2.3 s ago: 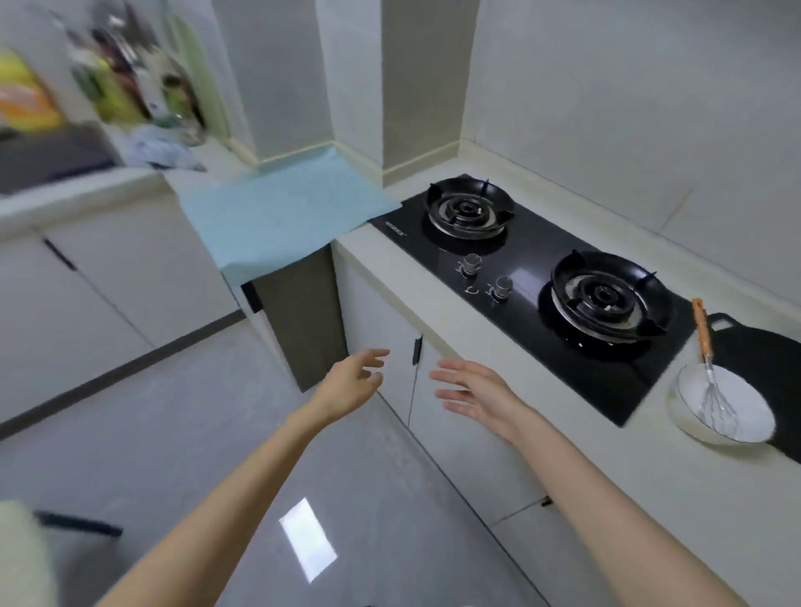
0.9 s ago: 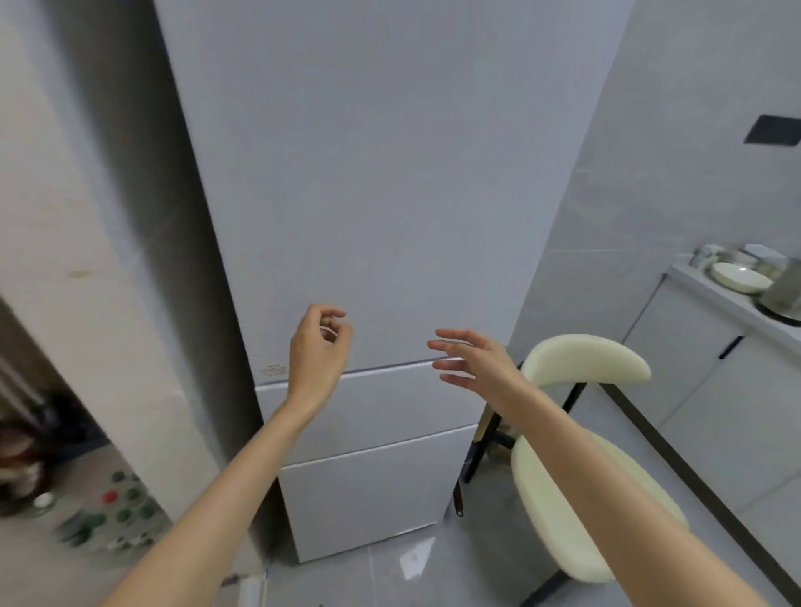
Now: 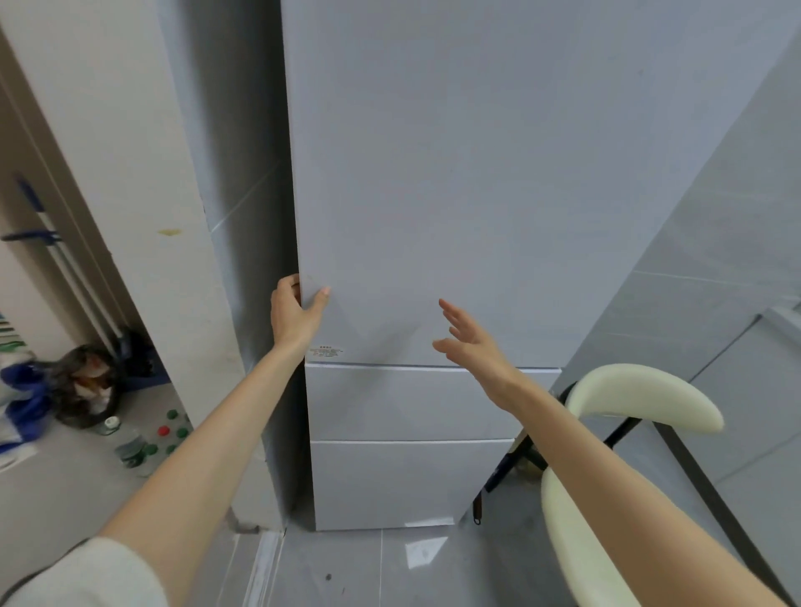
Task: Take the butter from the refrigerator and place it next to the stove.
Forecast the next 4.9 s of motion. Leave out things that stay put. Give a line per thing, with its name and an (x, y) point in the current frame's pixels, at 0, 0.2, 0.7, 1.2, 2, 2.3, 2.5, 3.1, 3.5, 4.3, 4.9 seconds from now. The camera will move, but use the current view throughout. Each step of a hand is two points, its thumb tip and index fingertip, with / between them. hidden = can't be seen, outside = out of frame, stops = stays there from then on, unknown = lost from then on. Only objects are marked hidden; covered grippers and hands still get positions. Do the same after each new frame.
white refrigerator door: (482, 175) (489, 179) (555, 264) outside outside stops
small gold and blue butter packet: hidden hidden hidden (725, 371) (725, 371) (725, 371) (725, 371) (725, 371) outside outside hidden
left hand: (327, 288)/(302, 278) (328, 314)/(301, 306) (442, 527)/(382, 455) outside outside outside outside outside outside outside unknown
right hand: (434, 343)/(436, 299) (438, 373)/(438, 320) (544, 599)/(535, 501) outside outside outside outside outside outside outside unknown

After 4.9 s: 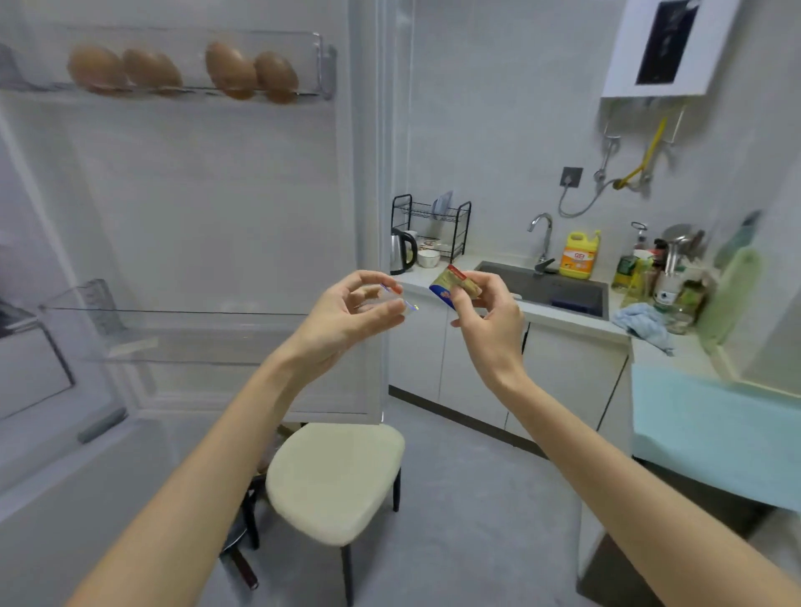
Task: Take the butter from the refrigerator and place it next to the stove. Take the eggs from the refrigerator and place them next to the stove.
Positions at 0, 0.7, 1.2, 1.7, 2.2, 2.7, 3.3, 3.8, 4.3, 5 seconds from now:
small gold and blue butter packet: (453, 287) outside outside hidden hidden hidden hidden hidden hidden hidden
small gold and blue butter packet: (393, 304) outside outside hidden hidden hidden hidden hidden hidden hidden
left hand: (404, 305)/(400, 289) (772, 509)/(749, 489) outside unknown
right hand: (454, 288)/(455, 277) outside outside unknown

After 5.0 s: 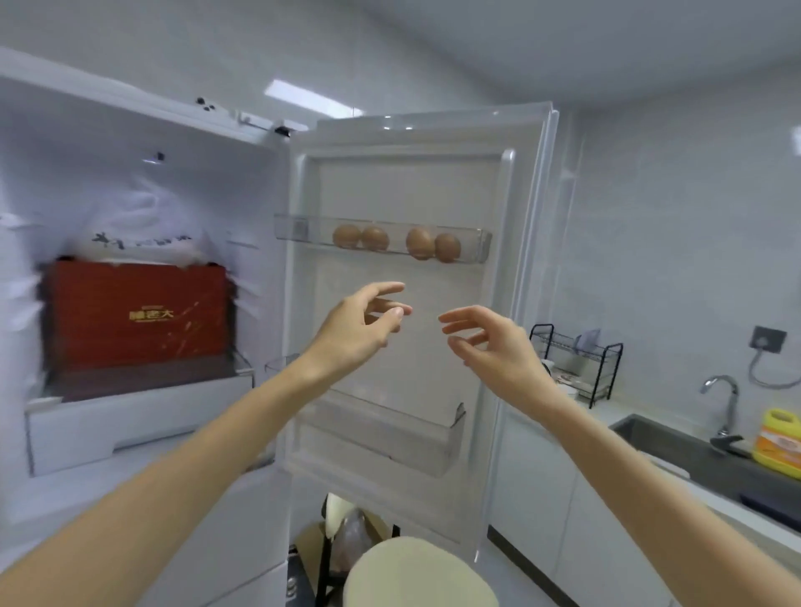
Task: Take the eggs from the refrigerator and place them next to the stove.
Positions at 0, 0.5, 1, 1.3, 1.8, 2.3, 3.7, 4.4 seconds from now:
brown egg: (447, 248) (447, 248) (449, 244) (450, 242) (467, 182) (745, 245) hidden hidden
brown egg: (421, 243) (421, 243) (418, 242) (421, 244) (432, 188) (668, 239) hidden hidden
left hand: (399, 305)/(407, 282) (407, 174)/(415, 167) (430, 232)/(437, 240) (433, 235)/(429, 244) (442, 194)/(443, 180) (684, 252)/(678, 224) unknown
right hand: (452, 337)/(439, 321) (439, 207)/(433, 199) (446, 247)/(445, 245) (447, 246)/(448, 242) (458, 200)/(475, 167) (711, 273)/(768, 223) unknown

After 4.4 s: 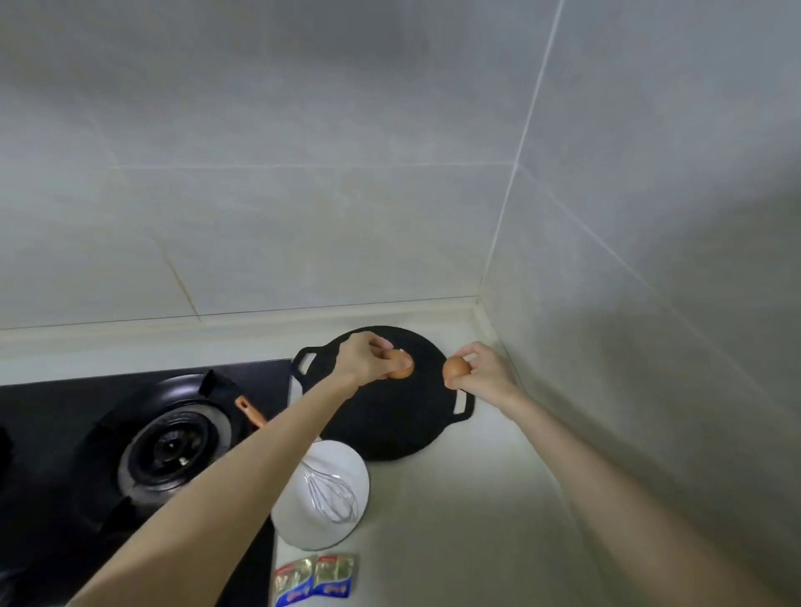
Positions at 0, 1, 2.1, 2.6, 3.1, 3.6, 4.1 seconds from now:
brown egg: (456, 370) (455, 324) hidden (452, 335) stops
brown egg: (398, 364) (436, 320) hidden (428, 337) stops
left hand: (408, 364)/(391, 351) (445, 324)/(429, 320) (365, 285)/(366, 280) (44, 411)/(56, 383) unknown
right hand: (447, 386)/(453, 359) (455, 330)/(455, 317) (405, 296)/(394, 282) (153, 386)/(117, 368) unknown

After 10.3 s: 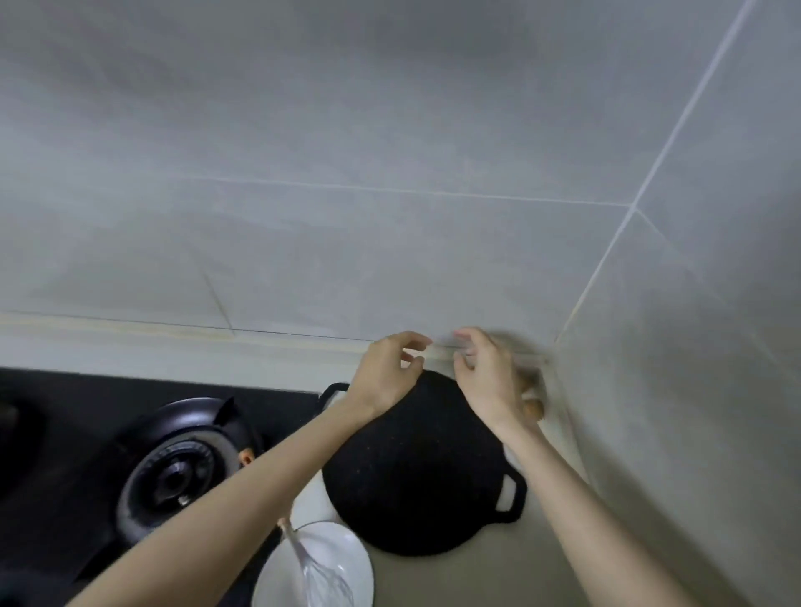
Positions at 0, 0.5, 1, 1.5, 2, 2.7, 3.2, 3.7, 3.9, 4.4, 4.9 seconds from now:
left hand: (418, 357)/(430, 342) outside unknown
right hand: (461, 357)/(453, 335) outside unknown

